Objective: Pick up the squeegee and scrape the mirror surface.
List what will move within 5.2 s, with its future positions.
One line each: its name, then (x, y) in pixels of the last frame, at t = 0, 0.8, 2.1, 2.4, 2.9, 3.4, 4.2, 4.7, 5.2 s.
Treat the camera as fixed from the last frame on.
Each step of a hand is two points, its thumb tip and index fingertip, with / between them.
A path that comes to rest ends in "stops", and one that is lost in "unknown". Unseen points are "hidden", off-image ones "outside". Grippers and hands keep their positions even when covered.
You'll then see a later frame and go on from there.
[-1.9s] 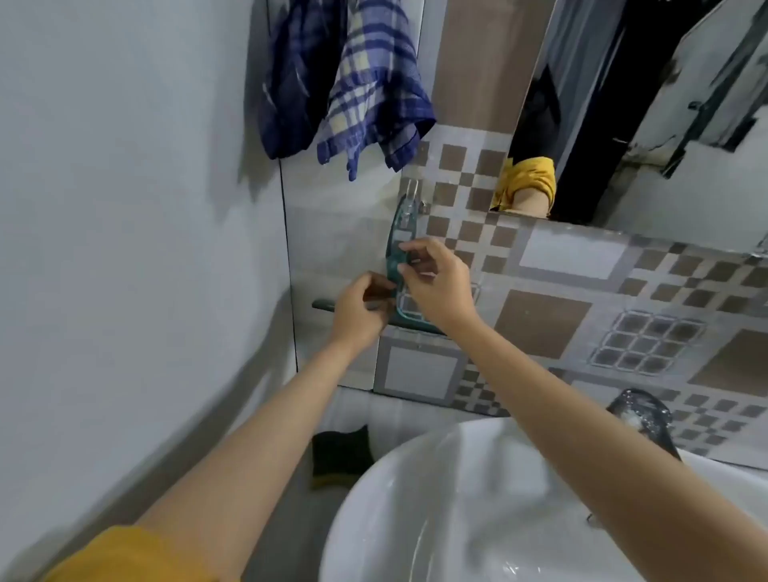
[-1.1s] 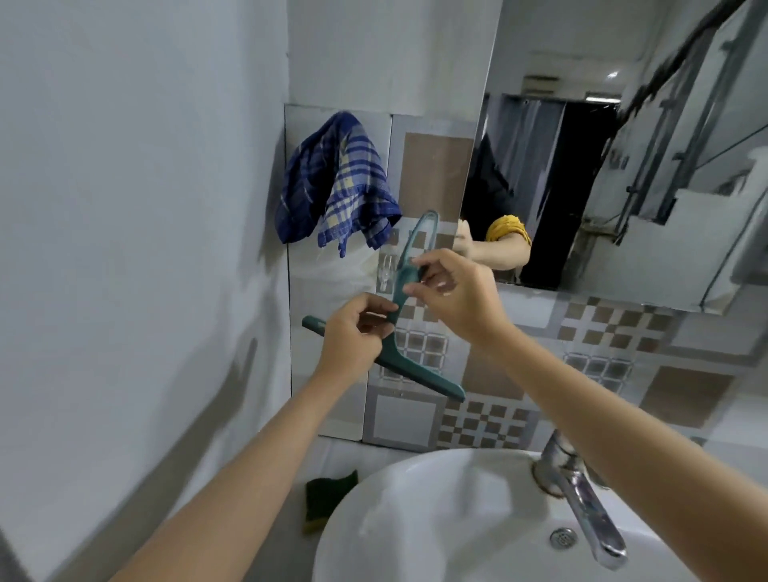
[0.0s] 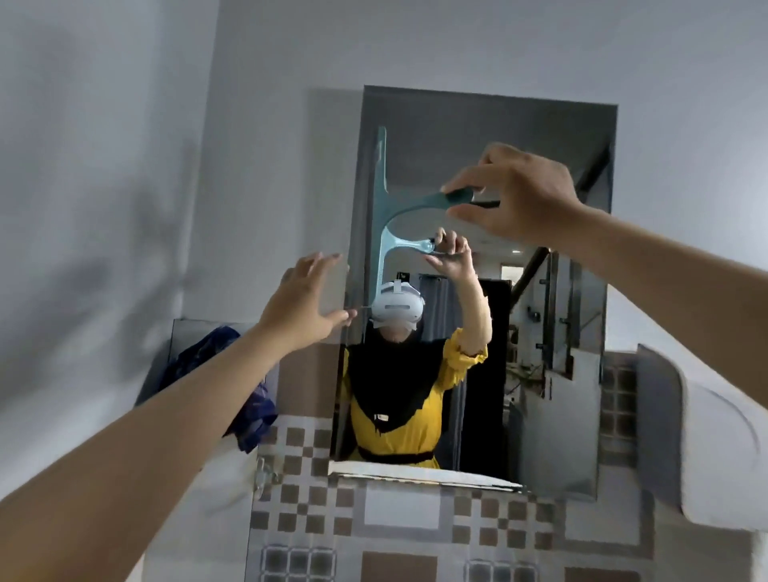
teal squeegee: (410, 203) (394, 139) (583, 169) (566, 195) (465, 220) (406, 226) (508, 234) (596, 265) (524, 286)
left hand: (349, 316)/(338, 253) (353, 317)/(355, 247) (348, 318)/(352, 246) (347, 316)/(353, 248) (351, 314)/(352, 247) (348, 313)/(351, 247) (348, 341)/(349, 271) stops
right hand: (450, 208)/(445, 188) (417, 142)/(417, 126) (592, 187)/(604, 187) (562, 206)/(570, 210) (454, 233)/(463, 237) (397, 255)/(410, 254) (528, 271)/(536, 255) (604, 296)/(610, 292) (507, 294)/(521, 301)

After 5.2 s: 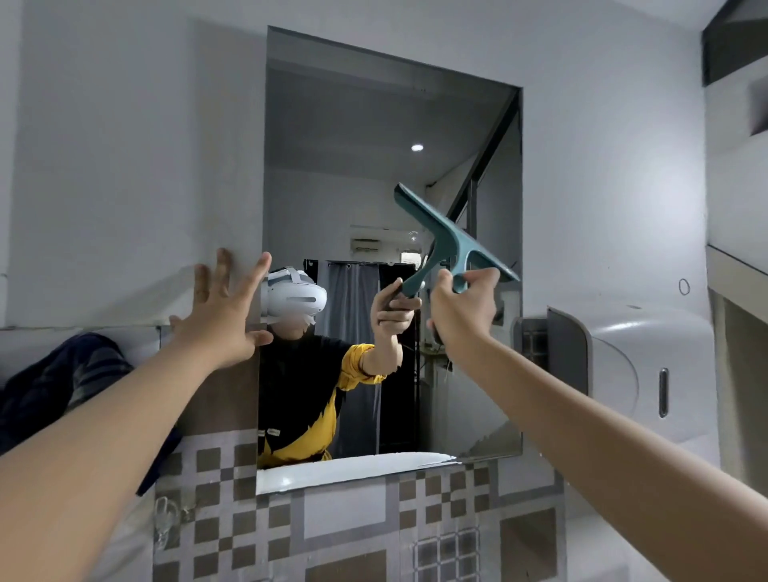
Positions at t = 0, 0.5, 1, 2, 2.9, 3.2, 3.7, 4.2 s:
teal squeegee: (461, 260) (327, 253) (354, 262) (500, 303) (342, 318) (313, 324) (355, 316) (445, 336)
left hand: (271, 335)/(266, 252) (273, 365)/(260, 287) (269, 380)/(259, 311) (272, 387)/(257, 310) (270, 451)/(257, 347) (270, 447)/(256, 347) (272, 461)/(256, 368) (270, 464)/(255, 366)
right hand: (445, 269)/(458, 276) (311, 282)/(331, 281) (368, 304)/(380, 286) (512, 339)/(522, 331) (314, 335)/(339, 342) (289, 359)/(315, 355) (368, 359)/(383, 340) (466, 376)/(474, 353)

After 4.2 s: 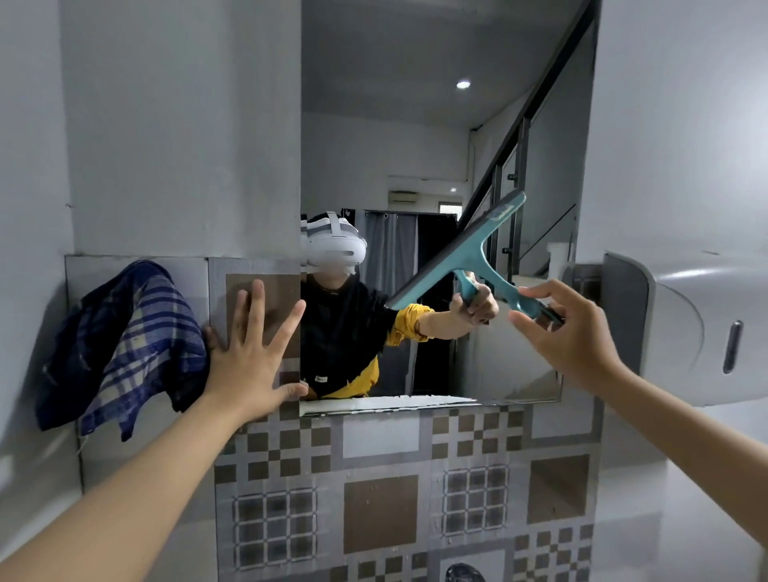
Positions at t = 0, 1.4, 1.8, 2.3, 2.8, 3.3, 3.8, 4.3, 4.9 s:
teal squeegee: (488, 276) (494, 331) (416, 333) (360, 331) (403, 339) (460, 349) (536, 377) (524, 403) (490, 422)
left hand: (312, 391)/(296, 300) (314, 394)/(296, 300) (318, 388)/(296, 300) (303, 418)/(294, 336) (308, 415)/(294, 339) stops
right hand: (508, 318)/(519, 294) (477, 335)/(489, 346) (389, 336)/(405, 347) (328, 355)/(350, 360) (404, 389)/(419, 375) (475, 394)/(486, 373) (545, 425)/(559, 414) (519, 440)/(533, 442) (478, 435)/(488, 444)

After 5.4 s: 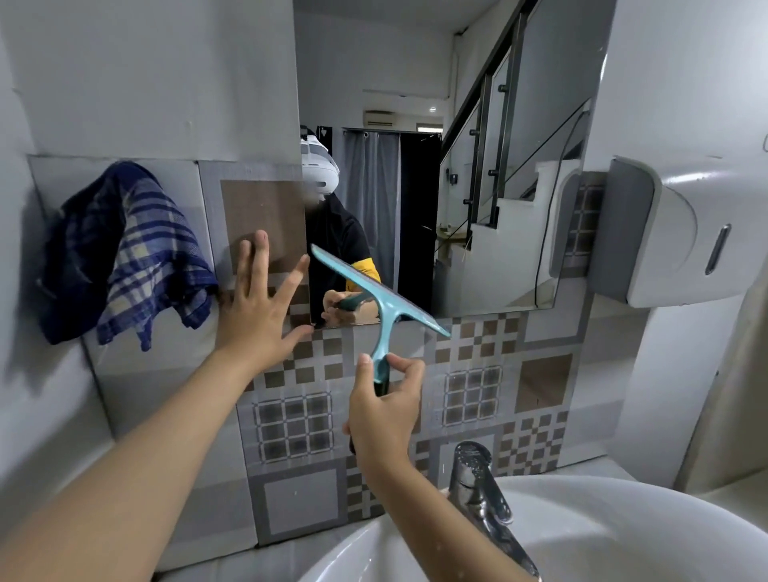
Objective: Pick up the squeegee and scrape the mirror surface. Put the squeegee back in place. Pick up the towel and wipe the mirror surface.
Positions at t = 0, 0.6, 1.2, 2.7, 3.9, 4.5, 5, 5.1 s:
teal squeegee: (385, 332) (394, 353) (405, 394) (244, 433) (253, 427) stops
blue plaid towel: (124, 254) (124, 254) (124, 254) (124, 254) (131, 257) (184, 233) (317, 325) (316, 325)
left hand: (308, 326)/(299, 252) (297, 331)/(291, 259) (300, 331)/(298, 258) (239, 415)/(225, 382) (103, 253)/(143, 251) (56, 192)/(153, 174) (262, 241)/(277, 236) (279, 257)/(279, 229)
right hand: (364, 357)/(380, 361) (375, 396)/(392, 397) (398, 433)/(415, 429) (232, 343)/(236, 307) (118, 180)/(128, 152) (152, 133)/(111, 106) (307, 236)/(305, 226) (340, 253)/(330, 227)

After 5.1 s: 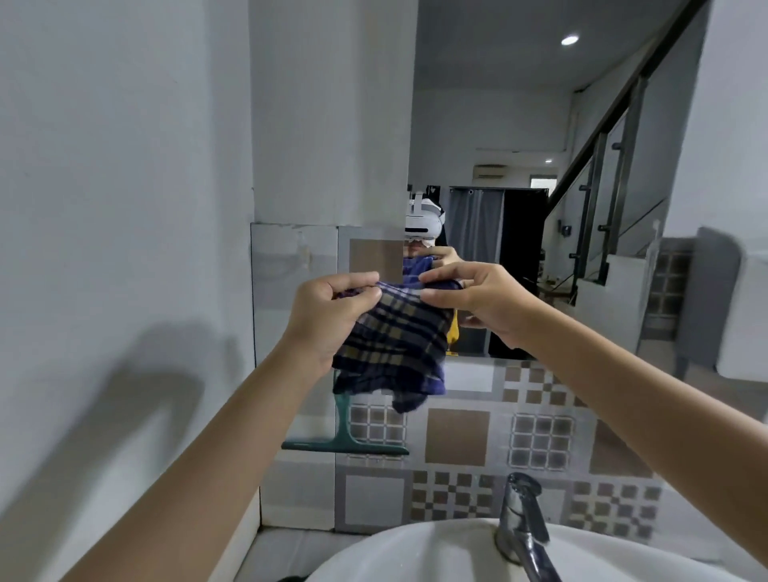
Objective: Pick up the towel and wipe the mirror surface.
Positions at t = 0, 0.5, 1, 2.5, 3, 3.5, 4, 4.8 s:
blue plaid towel: (398, 340) (495, 313) (632, 300) outside outside (472, 8) (617, 27) (660, 92)
left hand: (380, 292)/(382, 276) (479, 272)/(492, 237) (602, 273)/(619, 219) (430, 199)/(418, 104) (432, 201)/(419, 108) (428, 203)/(418, 107) (428, 198)/(420, 109) (429, 198)/(424, 109)
right hand: (415, 293)/(414, 276) (553, 319)/(546, 268) (702, 278)/(698, 267) (610, 1)/outside (439, 8)/outside (437, 50)/outside (560, 56)/outside (599, 101)/(649, 47)

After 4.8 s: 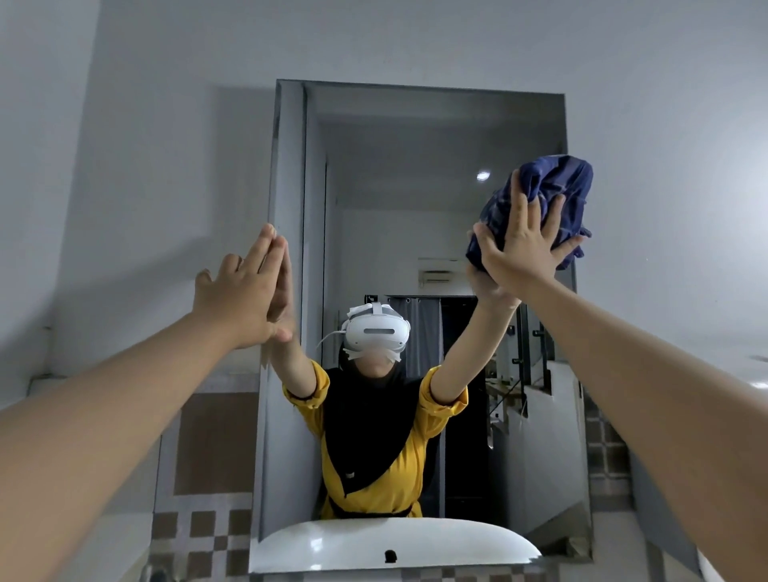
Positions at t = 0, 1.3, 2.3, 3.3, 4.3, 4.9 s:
blue plaid towel: (538, 216) (301, 221) (563, 292) (318, 270) (520, 327) (453, 374)
left hand: (295, 333)/(281, 231) (275, 402)/(260, 303) (277, 398)/(262, 300) (281, 458)/(260, 359) (274, 463)/(260, 362) (239, 452)/(214, 359)
right hand: (480, 224)/(516, 174) (268, 268)/(257, 206) (502, 298)/(545, 258) (267, 315)/(271, 261) (476, 376)/(483, 316) (386, 369)/(437, 334)

